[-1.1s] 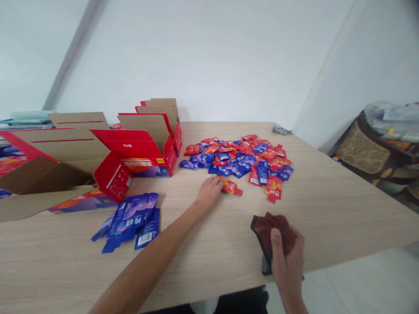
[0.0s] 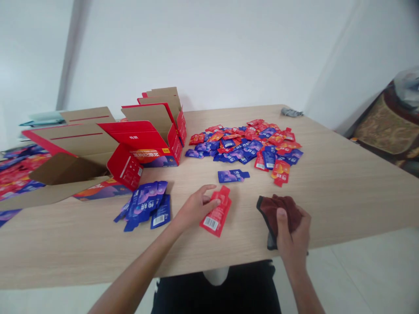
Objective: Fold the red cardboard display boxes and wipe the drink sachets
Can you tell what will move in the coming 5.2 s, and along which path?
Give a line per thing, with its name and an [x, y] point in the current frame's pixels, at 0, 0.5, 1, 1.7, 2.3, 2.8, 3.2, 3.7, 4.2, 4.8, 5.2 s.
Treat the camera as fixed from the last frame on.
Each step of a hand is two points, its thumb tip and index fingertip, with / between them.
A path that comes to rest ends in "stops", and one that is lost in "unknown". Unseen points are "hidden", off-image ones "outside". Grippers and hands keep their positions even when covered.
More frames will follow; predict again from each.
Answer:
brown cleaning cloth: [278, 215] [279, 214] [210, 217] [212, 211] [209, 215] [249, 205] [263, 218] [264, 219] [219, 212] [210, 187] [208, 205]
red and orange drink sachet: [217, 212] [210, 233] [207, 241] [203, 240] [203, 242] [205, 236] [209, 236] [205, 221] [205, 223] [203, 225] [203, 230]
left hand: [218, 200]/[217, 189] [208, 266]/[212, 247] [201, 276]/[212, 263] [198, 279]/[211, 264] [199, 278]/[211, 265] [210, 227]/[211, 219] [220, 218]/[216, 212] [211, 252]/[214, 250] [212, 276]/[218, 258] [204, 277]/[215, 259] [204, 276]/[214, 259]
right hand: [280, 212]/[292, 207] [280, 207]/[291, 201] [204, 224]/[205, 213] [209, 215]/[209, 204] [206, 222]/[206, 211] [246, 206]/[258, 193] [261, 217]/[274, 208] [261, 217]/[274, 207] [216, 218]/[223, 203] [206, 194]/[209, 182] [205, 211]/[205, 201]

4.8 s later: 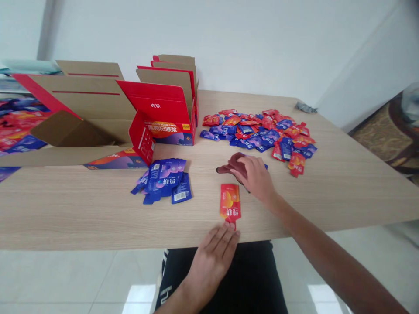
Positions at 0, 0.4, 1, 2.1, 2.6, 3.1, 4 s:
brown cleaning cloth: [237, 167] [230, 185] [230, 191] [284, 203] hidden hidden [290, 204]
red and orange drink sachet: [230, 202] [230, 206] [230, 209] [223, 224] [139, 181] [132, 192] [141, 193]
left hand: [231, 247]/[240, 233] [231, 246]/[239, 233] [231, 247]/[239, 234] [209, 240]/[220, 227] [125, 202]/[135, 190] [139, 218]/[141, 205] [266, 193]/[261, 175]
right hand: [233, 174]/[236, 163] [227, 191]/[227, 181] [227, 200]/[227, 190] [283, 199]/[295, 193] unknown

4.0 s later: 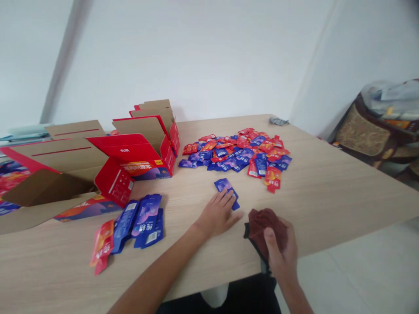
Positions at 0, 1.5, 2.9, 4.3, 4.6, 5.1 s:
brown cleaning cloth: [264, 230] [212, 255] [209, 257] [268, 223] [268, 222] [208, 259]
blue drink sachet: [226, 191] [220, 231] [219, 232] [212, 253] [215, 249] [210, 234]
left hand: [241, 220]/[237, 200] [214, 308]/[226, 291] [213, 304]/[225, 289] [208, 234]/[208, 224] [213, 237]/[211, 221] [213, 306]/[225, 287]
right hand: [267, 230]/[273, 220] [215, 254]/[214, 238] [212, 263]/[210, 249] [267, 221]/[280, 211] [266, 221]/[280, 211] [212, 262]/[214, 243]

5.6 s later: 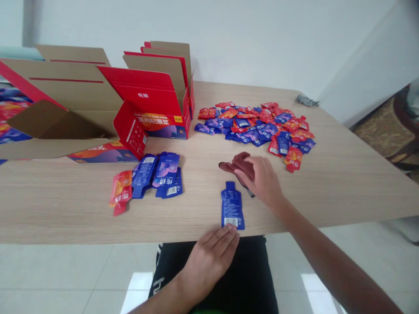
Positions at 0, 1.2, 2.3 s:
brown cleaning cloth: [241, 168] [231, 175] [284, 192]
blue drink sachet: [232, 208] [231, 207] [193, 195]
left hand: [233, 248]/[241, 237] [233, 248]/[240, 238] [183, 210]/[198, 195]
right hand: [235, 178]/[239, 166] [229, 180]/[230, 171] [283, 186]/[294, 184]

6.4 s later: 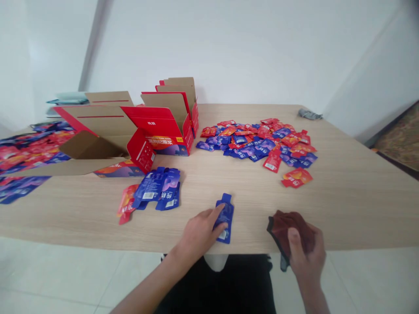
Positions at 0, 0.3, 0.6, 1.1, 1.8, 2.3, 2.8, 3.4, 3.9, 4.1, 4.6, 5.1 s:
brown cleaning cloth: hidden [292, 226] [220, 222] [222, 186] [222, 187] [220, 190] [262, 201] [276, 211] [272, 210] [261, 198] [225, 190] [216, 214]
blue drink sachet: [223, 220] [221, 220] [216, 211] [218, 222] [217, 221] [218, 222] [218, 222] [216, 208] [221, 213] [221, 213] [220, 214] [216, 221]
left hand: [224, 225]/[224, 205] [219, 249]/[221, 231] [217, 263]/[227, 251] [214, 261]/[225, 250] [213, 260]/[225, 249] [215, 261]/[226, 251] [221, 203]/[216, 192] [222, 196]/[222, 200] [213, 255]/[220, 240] [219, 264]/[223, 246] [211, 257]/[224, 247] [211, 258]/[224, 247]

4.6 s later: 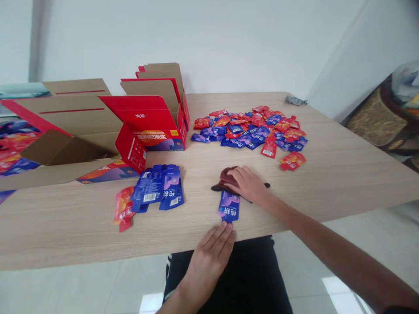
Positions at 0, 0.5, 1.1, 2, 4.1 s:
brown cleaning cloth: [229, 180] [225, 205] [223, 203] [264, 184] hidden
blue drink sachet: [229, 204] [227, 211] [225, 215] [227, 204] [142, 188]
left hand: [227, 246]/[237, 234] [227, 247]/[237, 234] [228, 247]/[237, 234] [235, 246]/[236, 222] [274, 162]/[272, 154]
right hand: [227, 184]/[228, 175] [223, 213]/[223, 201] [224, 208]/[225, 195] [262, 183]/[272, 172] unknown

